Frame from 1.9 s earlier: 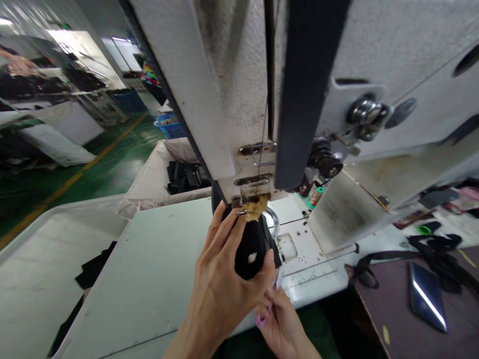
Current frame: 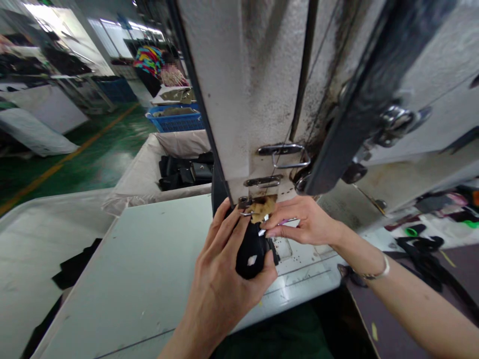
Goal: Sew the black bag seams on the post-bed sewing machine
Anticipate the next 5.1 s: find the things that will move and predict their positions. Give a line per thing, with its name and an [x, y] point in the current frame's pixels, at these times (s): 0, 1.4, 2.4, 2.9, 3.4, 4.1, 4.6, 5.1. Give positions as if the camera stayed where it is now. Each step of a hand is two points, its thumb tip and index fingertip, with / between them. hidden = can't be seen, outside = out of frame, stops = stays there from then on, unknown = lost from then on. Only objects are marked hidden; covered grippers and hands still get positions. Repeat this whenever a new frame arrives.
black bag: [247, 241] [250, 237] [249, 236] [251, 232] [249, 230] [239, 220] [242, 226] [245, 232]
pink thread snips: [278, 224] [279, 263] hidden hidden hidden [274, 258] [274, 254] [290, 231]
left hand: [263, 248]/[257, 224] [263, 244]/[259, 214] [262, 242]/[256, 212] [262, 233]/[256, 212] [259, 226]/[258, 208] [239, 257]/[253, 234] [230, 251]/[253, 230] [241, 246]/[253, 226]
right hand: [270, 238]/[265, 233] [270, 249]/[266, 265] unknown

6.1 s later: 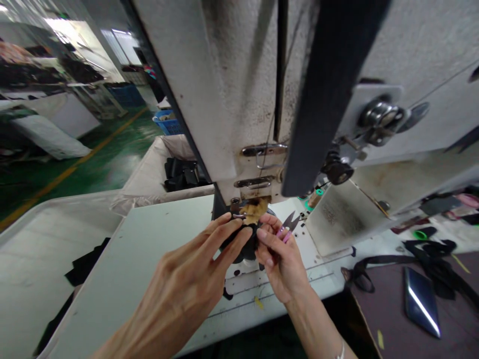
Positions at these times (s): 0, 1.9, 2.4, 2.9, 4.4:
black bag: [239, 233] [204, 217] [197, 228] [182, 229] [176, 260]
pink thread snips: [287, 230] [268, 234] [272, 233] [271, 228] [301, 245]
right hand: [261, 231]/[263, 220] [243, 232]/[256, 219] [248, 232]/[258, 221] [249, 229]/[254, 213] [277, 244]/[277, 236]

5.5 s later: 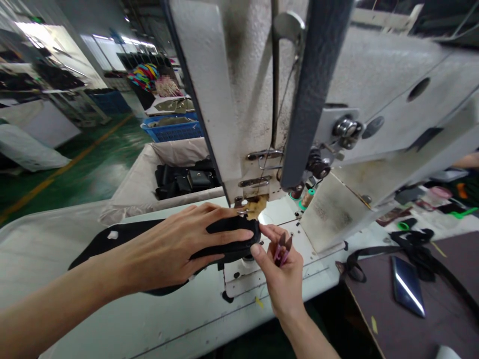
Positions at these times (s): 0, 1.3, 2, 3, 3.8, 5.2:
black bag: [171, 253] [171, 254] [168, 257] [175, 285] [214, 282] [246, 278]
pink thread snips: [282, 250] hidden [278, 245] [276, 233] [276, 232] [292, 226]
left hand: [220, 249]/[252, 238] [224, 244]/[250, 223] [218, 236]/[248, 230] [225, 247]/[246, 222] [231, 257]/[248, 222] [260, 260]/[250, 223]

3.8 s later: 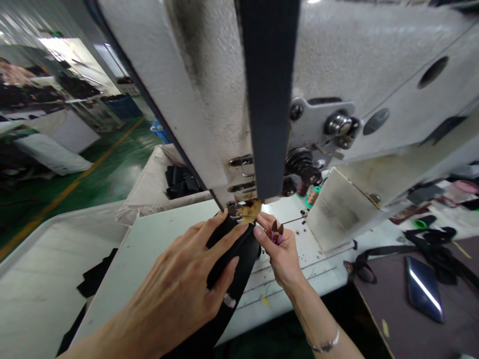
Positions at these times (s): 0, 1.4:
black bag: [213, 284] [245, 281]
pink thread snips: [276, 234] [296, 225]
left hand: [231, 259]/[247, 224] [259, 263]/[249, 225]
right hand: [257, 229]/[254, 215] [288, 224]/[284, 220]

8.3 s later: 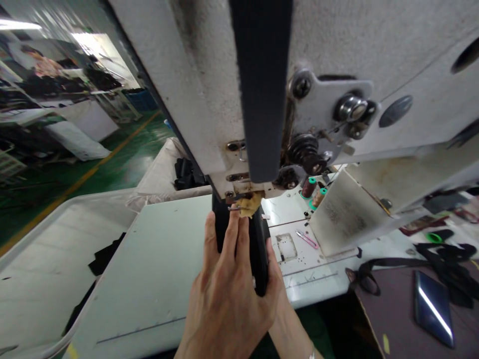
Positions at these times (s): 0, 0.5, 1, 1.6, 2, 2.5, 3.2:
black bag: [247, 244] [247, 230] [249, 222] [255, 220] [250, 222] [243, 230] [236, 239]
left hand: [267, 256]/[246, 214] [264, 239]/[248, 207] [264, 225]/[250, 202] [255, 219]/[249, 213] [259, 216]/[250, 206] [253, 237]/[247, 215] [233, 219]/[236, 218]
right hand: [266, 244]/[251, 236] [268, 230]/[250, 222] unknown

